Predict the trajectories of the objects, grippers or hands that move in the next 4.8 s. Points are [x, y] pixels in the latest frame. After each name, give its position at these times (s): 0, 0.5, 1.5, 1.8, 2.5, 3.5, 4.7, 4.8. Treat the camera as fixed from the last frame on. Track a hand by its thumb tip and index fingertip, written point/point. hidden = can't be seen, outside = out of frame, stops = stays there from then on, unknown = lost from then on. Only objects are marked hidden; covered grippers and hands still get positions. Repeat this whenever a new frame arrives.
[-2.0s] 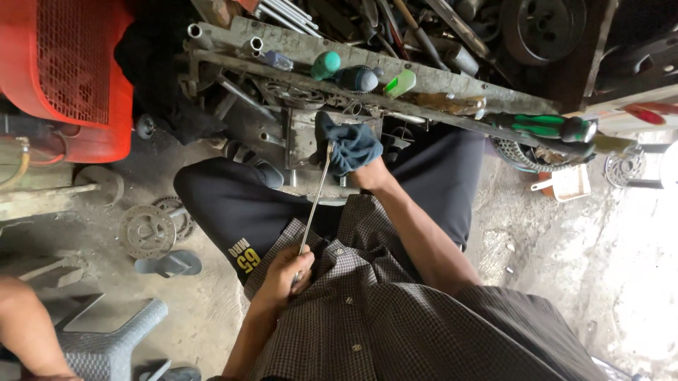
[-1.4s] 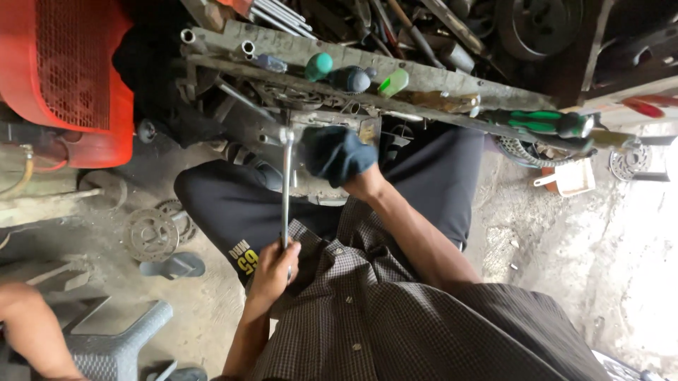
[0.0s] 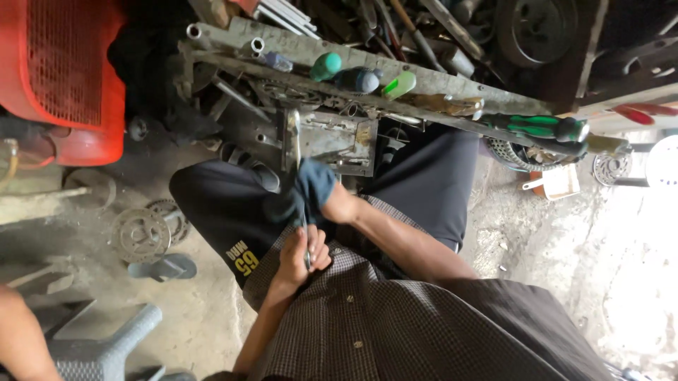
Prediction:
silver combination wrench: [300, 188] [283, 180] [238, 176] [221, 171] [223, 183] [231, 190] [210, 169] [211, 172]
dark blue rag: [305, 190] [309, 184] [308, 212] [306, 204] [303, 193] [319, 184] [300, 211] [303, 207]
left hand: [299, 228]/[309, 250] [266, 185]/[272, 165] [213, 170]/[246, 178] [194, 168]/[229, 176] [206, 189]/[240, 186] [219, 194]/[245, 185] [196, 166]/[233, 183] [194, 170]/[231, 185]
right hand: [307, 188]/[303, 180] [294, 193]/[293, 192] [304, 203]/[297, 210] [305, 210]/[297, 210] [293, 199]/[293, 202] [298, 187]/[303, 185] [297, 205]/[291, 211] [300, 208]/[292, 207]

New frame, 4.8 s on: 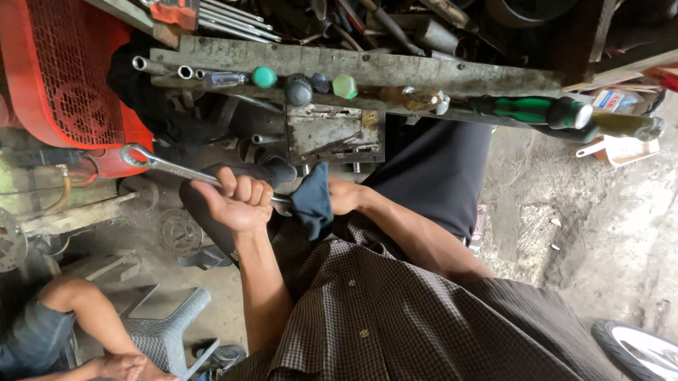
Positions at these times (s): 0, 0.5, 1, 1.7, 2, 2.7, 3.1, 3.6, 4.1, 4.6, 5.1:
silver combination wrench: [214, 182] [241, 170] [262, 182] [297, 165] [305, 164] [311, 161] [311, 194] [323, 190] [301, 197] [308, 201] [291, 209]
dark blue rag: [312, 202] [314, 208] [316, 207] [312, 187] [310, 188] [316, 182] [312, 169] [338, 145] [335, 146] [281, 182] [246, 176]
left hand: [193, 185]/[231, 194] [223, 173]/[260, 189] [206, 151]/[238, 164] [294, 220]/[291, 214] [292, 217]/[290, 219] [298, 227]/[306, 225] [294, 239]/[308, 245] [302, 238]/[312, 236] [277, 234]/[284, 237] [286, 238]/[296, 248] [274, 241]/[284, 247]
right hand: [309, 204]/[302, 203] [306, 217]/[312, 222] [305, 222]/[308, 218] [298, 197]/[296, 193] [300, 197]/[297, 193] [309, 202]/[309, 198] [304, 181]/[308, 169] [357, 140]/[344, 127] [325, 158]/[319, 137] [281, 205]/[258, 145] [294, 172]/[246, 133]

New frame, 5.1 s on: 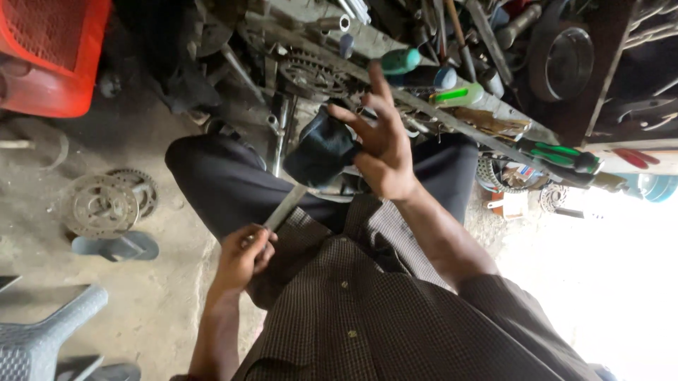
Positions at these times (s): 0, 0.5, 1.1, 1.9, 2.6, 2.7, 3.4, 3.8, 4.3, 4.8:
silver combination wrench: [290, 201] [254, 196] [305, 194] [312, 202] [282, 168] [289, 166] [311, 157] [325, 164] [314, 147] [291, 161]
dark blue rag: [321, 149] [345, 158] [324, 169] [348, 179] [352, 153] [349, 154] [308, 177] [332, 137] [318, 178] [313, 184]
left hand: [266, 232]/[274, 240] [221, 229]/[224, 229] [272, 215]/[270, 214] [287, 223]/[282, 217] [256, 210]/[267, 216] [263, 210]/[276, 213] [298, 206]/[300, 229] [297, 206]/[307, 214] [311, 205]/[319, 206] [284, 143]/[291, 141]
right hand: [358, 159]/[364, 105] [373, 167]/[380, 128] [301, 218]/[288, 197] [365, 142]/[363, 164] [388, 140]/[362, 132] [386, 140]/[358, 132] [329, 151]/[313, 149] [370, 104]/[339, 90] [330, 148]/[318, 157] [307, 179]/[311, 174]

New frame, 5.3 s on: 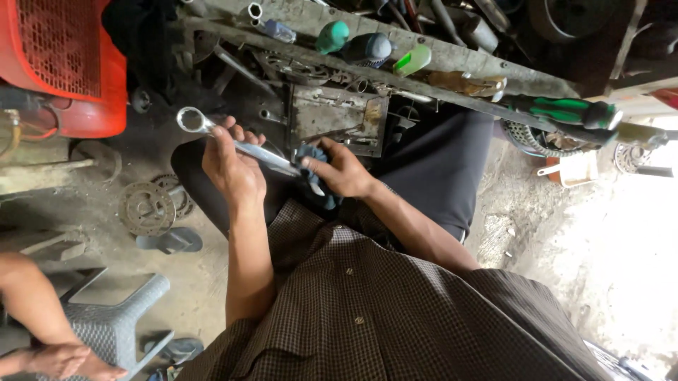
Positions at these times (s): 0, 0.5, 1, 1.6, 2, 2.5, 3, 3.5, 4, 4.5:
silver combination wrench: [254, 152] [236, 159] [255, 163] [249, 150] [238, 151] [287, 146] [261, 155] [261, 146] [269, 139] [269, 137]
dark blue rag: [316, 177] [331, 171] [316, 191] [326, 184] [331, 153] [326, 134] [320, 129] [301, 157] [317, 174] [331, 158]
left hand: [214, 130]/[232, 121] [172, 144]/[196, 147] [211, 138]/[234, 145] [241, 130]/[247, 144] [199, 148]/[238, 148] [325, 158]/[303, 152] [289, 157]/[281, 156] [287, 158]/[285, 151] [291, 150]/[267, 152] [244, 143]/[273, 150]
right hand: [306, 161]/[306, 157] [339, 136]/[327, 144] [305, 170]/[306, 175] [307, 168]/[303, 155] [335, 136]/[326, 132] [329, 149]/[332, 129] [354, 147]/[345, 114] [314, 175]/[314, 156] [344, 192]/[328, 184] [317, 183]/[304, 166]

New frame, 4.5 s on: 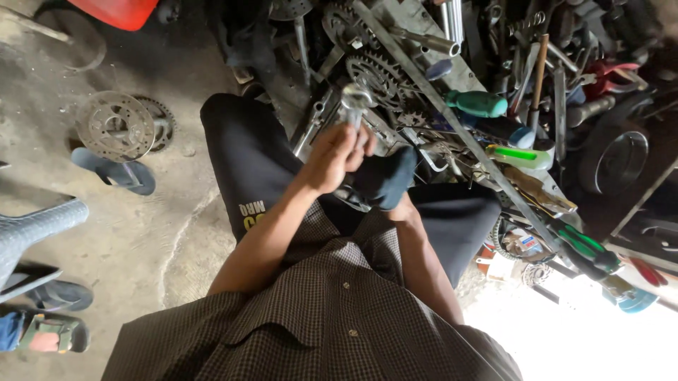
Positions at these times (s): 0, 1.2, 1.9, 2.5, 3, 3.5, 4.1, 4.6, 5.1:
silver combination wrench: [352, 132] [332, 125] [329, 138] [311, 138] [282, 125] [332, 136] [350, 137] [367, 140] [372, 158]
dark blue rag: [383, 178] [353, 178] [372, 167] [340, 172] [342, 163] [350, 167] [342, 170] [358, 150] [378, 142]
left hand: [347, 131]/[359, 149] [330, 67]/[334, 103] [321, 109]/[333, 131] [309, 116]/[319, 135] [230, 94]/[265, 114] [310, 94]/[330, 120] [315, 186]/[314, 184] [328, 191]/[325, 188] [321, 189]/[316, 210]
right hand: [357, 192]/[356, 172] [352, 185]/[350, 177] [369, 165]/[368, 170] [347, 168]/[337, 168] [338, 176]/[334, 174] [341, 186]/[340, 177] [333, 182]/[329, 177] [350, 158]/[349, 156] [409, 133]/[391, 119]

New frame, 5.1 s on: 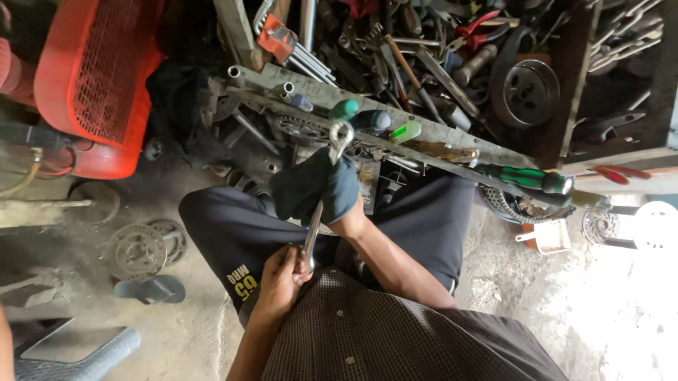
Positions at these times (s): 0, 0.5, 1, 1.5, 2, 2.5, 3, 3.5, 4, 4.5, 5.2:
silver combination wrench: [321, 201] [307, 207] [317, 222] [293, 232] [304, 227] [298, 225] [295, 233] [311, 248] [323, 240] [333, 225] [323, 228]
dark blue rag: [318, 186] [330, 178] [350, 181] [340, 190] [341, 207] [363, 196] [355, 200] [342, 217] [372, 197] [355, 192] [348, 199]
left hand: [293, 246]/[297, 265] [276, 255]/[279, 255] [303, 256]/[311, 275] [276, 269]/[282, 283] [293, 254]/[298, 265] [282, 241]/[273, 250] [281, 247]/[272, 254] [305, 260]/[304, 264] [308, 253]/[299, 261] [327, 246]/[326, 261] [311, 242]/[314, 269]
right hand: [338, 168]/[320, 164] [330, 175]/[325, 171] [338, 192]/[334, 179] [333, 200]/[325, 189] [336, 203]/[329, 189] [355, 205]/[356, 190] [349, 216]/[342, 205] [355, 201]/[339, 202] [362, 191]/[364, 196] [348, 207]/[344, 201] [342, 200]/[342, 188]

